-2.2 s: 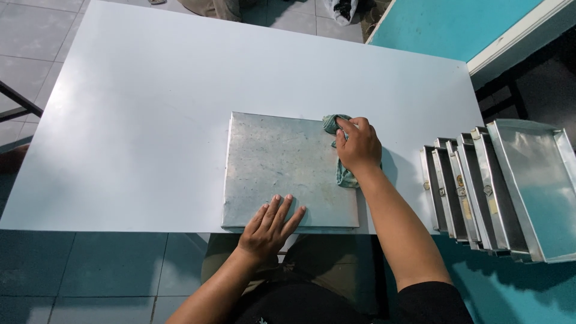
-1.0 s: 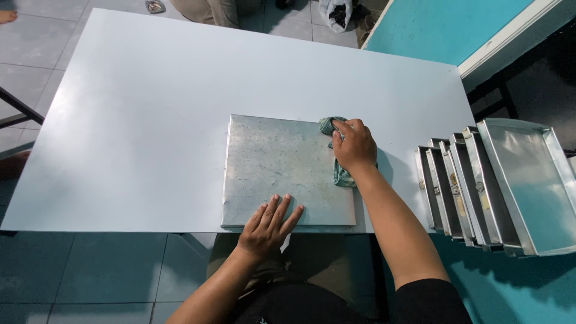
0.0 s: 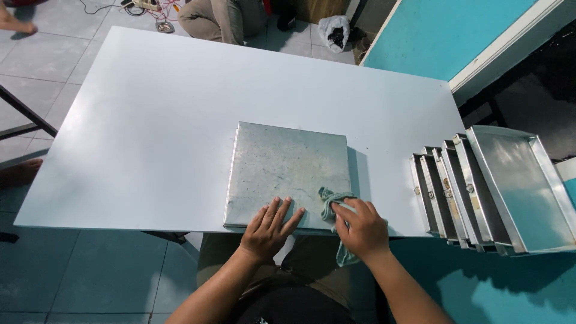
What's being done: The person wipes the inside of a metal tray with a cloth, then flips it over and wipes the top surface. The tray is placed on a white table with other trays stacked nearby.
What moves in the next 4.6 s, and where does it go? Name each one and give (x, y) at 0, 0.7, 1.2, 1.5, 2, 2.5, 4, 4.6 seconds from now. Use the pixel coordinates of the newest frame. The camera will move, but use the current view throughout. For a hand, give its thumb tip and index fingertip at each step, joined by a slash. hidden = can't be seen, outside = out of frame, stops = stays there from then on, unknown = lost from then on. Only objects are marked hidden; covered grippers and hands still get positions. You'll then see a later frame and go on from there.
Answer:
green cloth: (346, 221) (342, 157) (343, 183) (343, 217) (342, 186) (343, 161) (339, 150) (335, 212)
right hand: (339, 215)/(333, 206) (336, 138)/(336, 134) (334, 171)/(329, 162) (337, 212)/(331, 203) (334, 173)/(335, 167) (335, 146)/(336, 139) (328, 129)/(329, 125) (317, 203)/(316, 193)

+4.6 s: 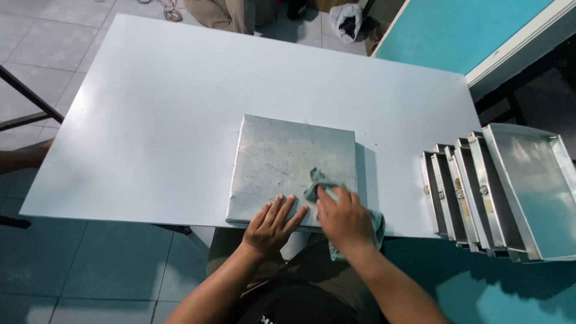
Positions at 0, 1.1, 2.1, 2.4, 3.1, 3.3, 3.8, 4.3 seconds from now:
green cloth: (338, 212) (342, 163) (341, 168) (345, 152) (345, 152) (344, 153) (343, 171) (337, 224)
right hand: (320, 202)/(320, 191) (323, 143)/(329, 132) (328, 153)/(331, 145) (332, 132)/(336, 125) (334, 134)/(336, 127) (334, 135)/(336, 128) (328, 160)/(328, 153) (326, 225)/(325, 217)

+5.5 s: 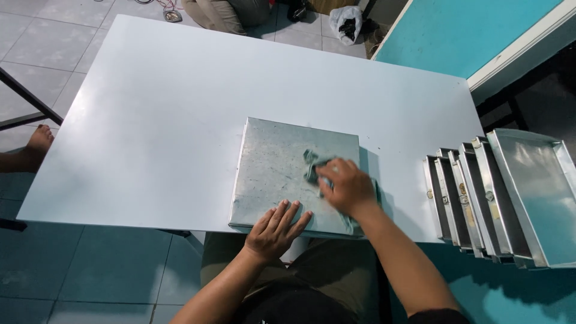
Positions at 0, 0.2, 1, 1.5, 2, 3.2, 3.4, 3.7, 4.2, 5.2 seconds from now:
green cloth: (336, 187) (338, 218) (341, 160) (343, 169) (345, 223) (344, 185) (345, 215) (343, 208) (329, 148) (331, 185)
right hand: (321, 180)/(321, 174) (319, 213)/(321, 208) (321, 141)/(336, 142) (319, 148)/(332, 152) (312, 219)/(328, 218) (312, 174)/(328, 173) (309, 213)/(325, 208) (309, 204)/(324, 200) (300, 122)/(313, 124) (297, 172)/(310, 172)

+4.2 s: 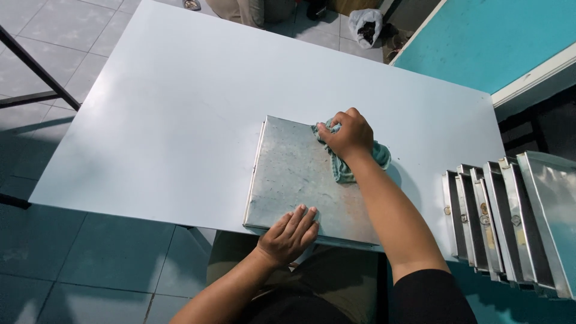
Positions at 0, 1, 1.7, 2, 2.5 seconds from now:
green cloth: (347, 156) (347, 195) (350, 176) (357, 225) (361, 228)
left hand: (317, 225)/(317, 221) (312, 223)/(317, 222) (313, 228)/(318, 223) (312, 235)/(319, 225) (284, 225)/(299, 216)
right hand: (320, 126)/(333, 130) (313, 178)/(327, 179) (321, 150)/(331, 156) (322, 215)/(338, 214) (327, 223)/(343, 219)

